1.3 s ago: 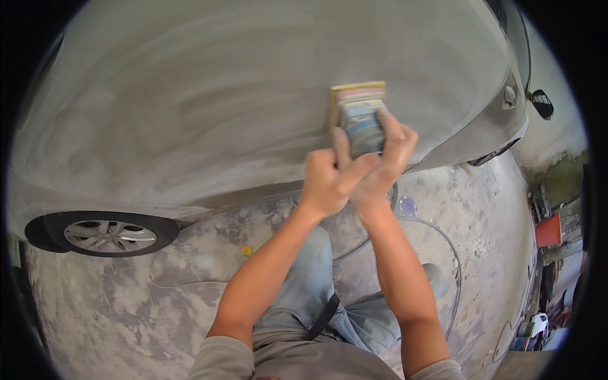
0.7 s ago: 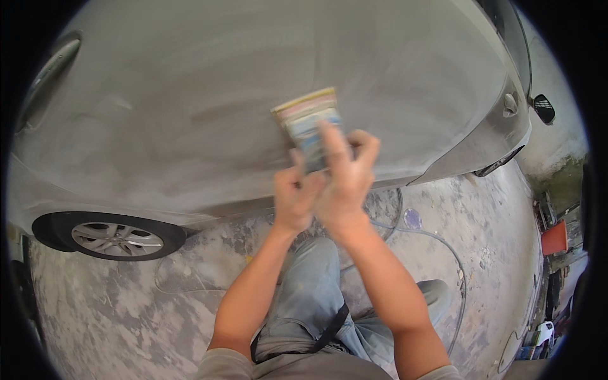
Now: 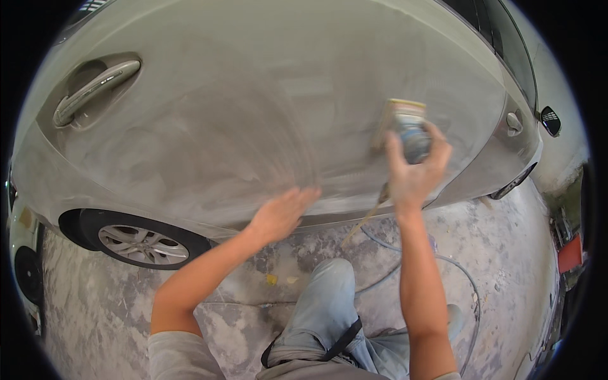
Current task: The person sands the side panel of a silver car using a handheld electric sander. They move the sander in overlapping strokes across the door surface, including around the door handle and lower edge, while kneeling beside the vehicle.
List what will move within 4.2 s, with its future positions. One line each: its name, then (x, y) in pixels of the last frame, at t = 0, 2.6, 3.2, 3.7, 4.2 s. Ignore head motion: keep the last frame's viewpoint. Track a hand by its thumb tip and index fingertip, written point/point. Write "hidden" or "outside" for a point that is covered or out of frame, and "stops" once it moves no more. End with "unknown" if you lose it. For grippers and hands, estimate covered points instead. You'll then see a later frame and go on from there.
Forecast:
blue-gray handheld sander with rectangular pad: (407, 131) (394, 212) (390, 214) stops
right hand: (388, 138)/(418, 122) (385, 210)/(403, 211) (387, 210)/(398, 213) (389, 210)/(396, 216) (389, 209)/(392, 216)

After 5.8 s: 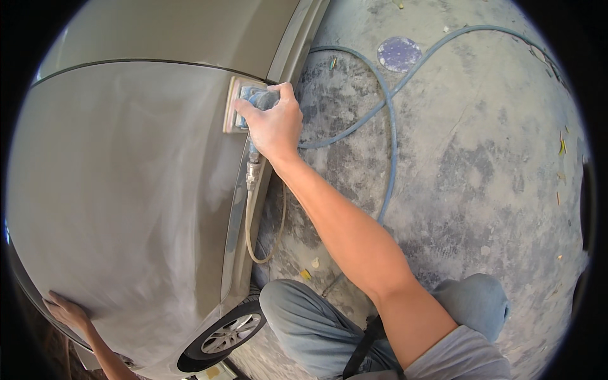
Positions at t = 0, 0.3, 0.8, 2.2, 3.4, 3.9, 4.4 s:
blue-gray handheld sander with rectangular pad: (251, 104) (252, 101) (246, 109) (231, 145) (215, 248) (215, 285) (219, 281)
right hand: (239, 106)/(268, 95) (237, 99)/(266, 92) (231, 105)/(263, 94) (218, 161)/(247, 139) (207, 254)/(229, 238) (208, 290)/(224, 275) (212, 285)/(230, 272)

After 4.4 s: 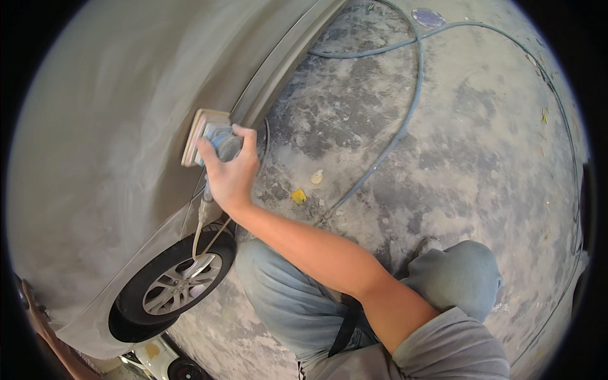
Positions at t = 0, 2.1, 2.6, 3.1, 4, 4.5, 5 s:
blue-gray handheld sander with rectangular pad: (213, 140) (175, 153) (231, 44) (207, 77) outside outside (239, 40)
right hand: (202, 141)/(233, 130) (176, 170)/(176, 133) (219, 64)/(247, 24) (202, 99)/(222, 54) outside outside (225, 60)/(254, 20)

